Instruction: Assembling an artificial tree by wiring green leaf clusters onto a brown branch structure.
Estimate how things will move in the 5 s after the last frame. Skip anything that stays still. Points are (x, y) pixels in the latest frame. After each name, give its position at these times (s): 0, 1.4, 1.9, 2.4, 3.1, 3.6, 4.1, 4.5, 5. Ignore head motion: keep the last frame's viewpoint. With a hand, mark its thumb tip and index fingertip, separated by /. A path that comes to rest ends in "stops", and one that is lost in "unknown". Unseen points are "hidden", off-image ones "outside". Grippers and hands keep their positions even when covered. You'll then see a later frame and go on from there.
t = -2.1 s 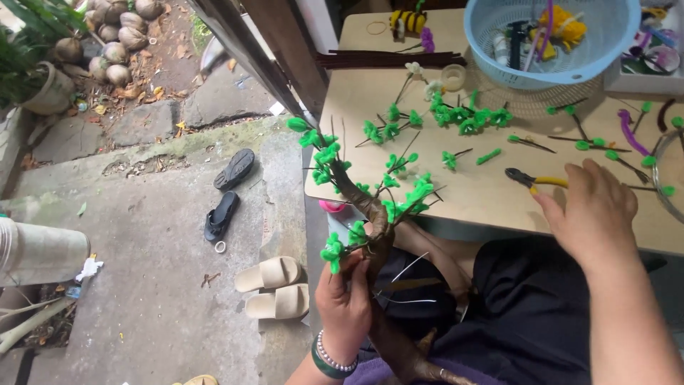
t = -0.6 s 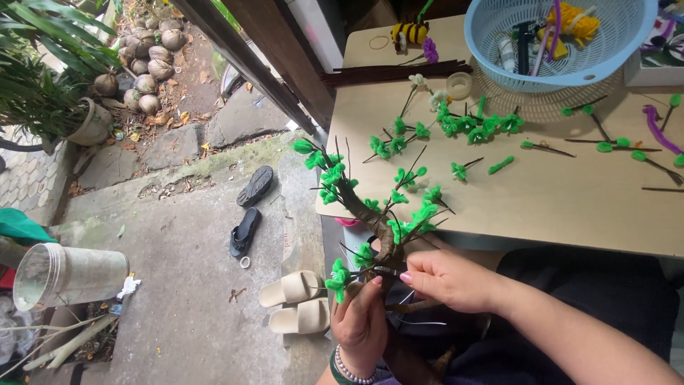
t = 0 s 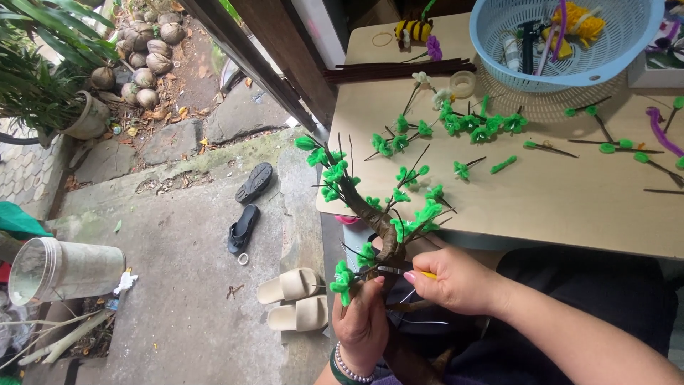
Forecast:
artificial tree with brown trunk and green leaves: (387, 242) (391, 241) (390, 239) (392, 246) (392, 248) (392, 236) (389, 246) (380, 235) (398, 232)
yellow-handled pliers: (408, 274) (411, 269) (421, 256) (560, 153) (564, 156) stops
left hand: (373, 288)/(378, 279) (380, 279)/(376, 275) (386, 286)/(384, 281) (398, 295)/(398, 291) (403, 296)/(388, 294) (394, 305)/(394, 312) (370, 289)/(377, 279) (382, 317)/(367, 270) (368, 263)/(362, 238)
right hand: (406, 277)/(438, 285) (405, 273)/(435, 284) (415, 276)/(436, 270) (531, 176)/(567, 170) (493, 240)/(493, 231) (380, 282)/(382, 263) (401, 274)/(394, 263) (432, 277)/(428, 267) (440, 221)/(451, 214)

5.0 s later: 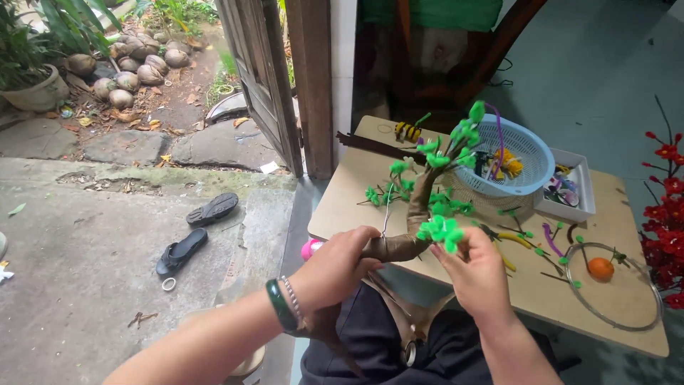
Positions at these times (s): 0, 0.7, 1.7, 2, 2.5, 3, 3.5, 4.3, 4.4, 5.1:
artificial tree with brown trunk and green leaves: (404, 246) (374, 253) (394, 180) (399, 172) (364, 171) (362, 173) (365, 177) (375, 183) (374, 185) (365, 176)
roll of brown floral tape: (410, 353) (410, 353) (414, 353) (416, 354) (429, 353) (430, 353) (432, 358) (436, 361) (435, 361) (429, 358)
left hand: (379, 263)/(377, 244) (407, 378)/(398, 382) (396, 225)/(393, 226) (406, 225)/(416, 228) (409, 209)/(434, 192) (408, 206)/(433, 192) (427, 219)/(432, 221) (433, 218)/(430, 227) (435, 221)/(433, 229) (424, 227)/(429, 231)
right hand: (434, 246)/(442, 242) (398, 248)/(400, 248) (414, 243)/(415, 238) (419, 228)/(420, 227) (410, 206)/(415, 197) (410, 212)/(413, 205) (415, 241)/(415, 245) (421, 246)/(417, 229) (412, 238)/(416, 228) (407, 228)/(405, 233)

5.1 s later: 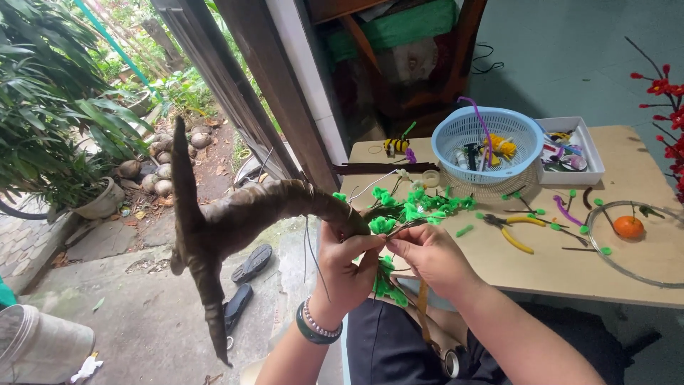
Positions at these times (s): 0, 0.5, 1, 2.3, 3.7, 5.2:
artificial tree with brown trunk and green leaves: (323, 205) (306, 186) (266, 179) (307, 196) (371, 265) (397, 290)
roll of brown floral tape: (451, 364) (447, 359) (446, 360) (441, 359) (430, 348) (420, 348)
left hand: (378, 237)/(381, 239) (363, 217)/(362, 215) (323, 209)/(319, 209) (347, 230)/(345, 223) (387, 304)/(386, 297) (406, 343)/(413, 337)
right hand: (382, 239)/(383, 245) (373, 248)/(375, 247) (394, 281)/(395, 291) (394, 246)/(395, 246) (419, 279)/(404, 277) (422, 290)/(420, 285)

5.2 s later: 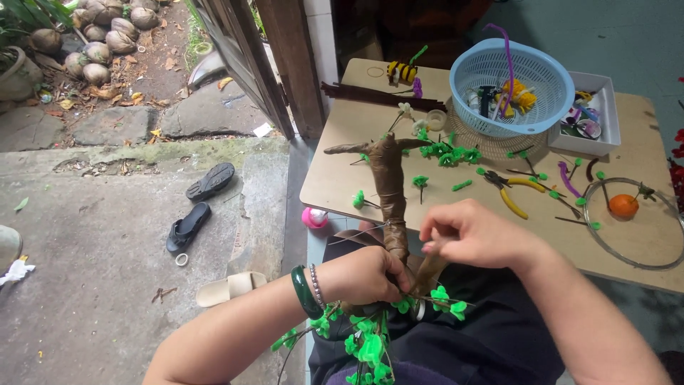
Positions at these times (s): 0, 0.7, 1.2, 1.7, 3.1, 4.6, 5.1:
artificial tree with brown trunk and green leaves: (395, 244) (368, 236) (350, 241) (354, 243) (394, 249) (401, 247) (392, 245)
roll of brown floral tape: (419, 310) (429, 297) (434, 290) (433, 288) (429, 287) hidden hidden
left hand: (399, 300)/(406, 294) (377, 283)/(383, 281) (373, 292)/(364, 288) (363, 289)/(364, 283) (388, 299)/(407, 293) (396, 277)/(407, 293) (400, 295)/(397, 291)
right hand: (429, 250)/(428, 244) (396, 327)/(393, 326) outside (376, 311)/(371, 307) (455, 288)/(466, 297) (415, 326)/(440, 315) (415, 343)/(443, 352)

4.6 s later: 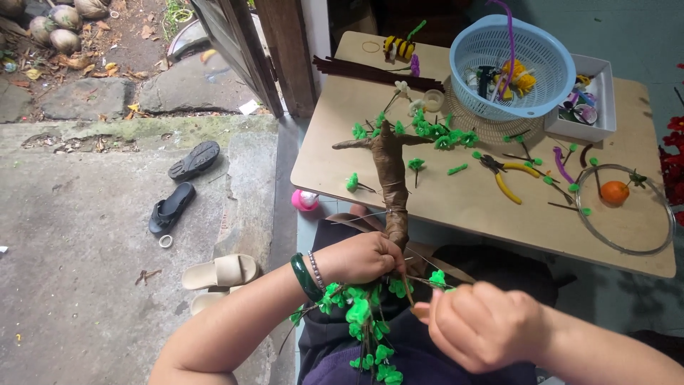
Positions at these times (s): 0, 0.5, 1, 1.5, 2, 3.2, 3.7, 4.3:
artificial tree with brown trunk and green leaves: (397, 230) (387, 228) (385, 235) (382, 235) (385, 244) (414, 240) (422, 240) (415, 241)
left hand: (391, 260)/(402, 276) (395, 278)/(391, 275) (383, 288)/(386, 275) (384, 278)/(384, 274) (383, 291)/(384, 285) (405, 297)/(416, 283) (404, 293)/(407, 274) (408, 275)/(422, 293)
right hand: (415, 312)/(440, 300) (412, 328)/(440, 337) (424, 302)/(417, 291) (418, 305)/(414, 294) (432, 291)/(421, 279) (451, 268)/(470, 276) (428, 253)/(453, 253) (406, 300)/(432, 293)

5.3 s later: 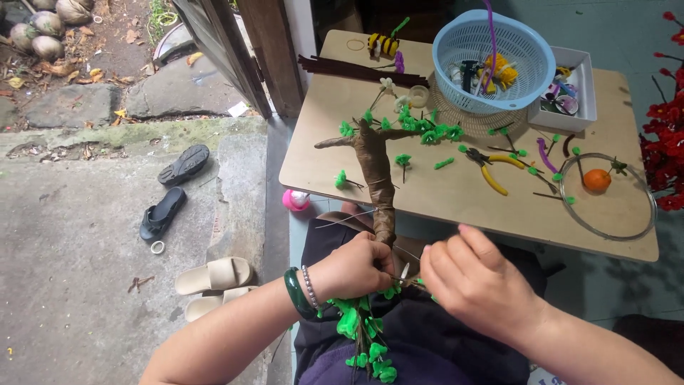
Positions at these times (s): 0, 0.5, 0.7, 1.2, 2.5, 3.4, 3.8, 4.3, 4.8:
artificial tree with brown trunk and green leaves: (385, 230) (370, 226) (366, 229) (372, 232) (348, 227) (364, 217) (369, 177) (411, 139) (363, 117)
roll of brown floral tape: (404, 274) (415, 282) (422, 275) hidden (418, 283) hidden hidden (399, 256) (398, 256)
left hand: (390, 285)/(390, 278) (382, 273)/(378, 268) (376, 275)/(372, 271) (380, 279)/(380, 273) (369, 270)/(323, 227) (325, 228)/(345, 203) (352, 179)/(351, 137) (358, 208)/(366, 179) (355, 184)/(352, 156)
right hand: (426, 255)/(433, 257) (425, 366)/(433, 350) (445, 313)/(446, 308) (397, 296)/(400, 289) (396, 248)/(393, 249) (376, 218)/(396, 218) (404, 172)/(420, 189) (435, 138)/(404, 142) (400, 149)/(396, 167)

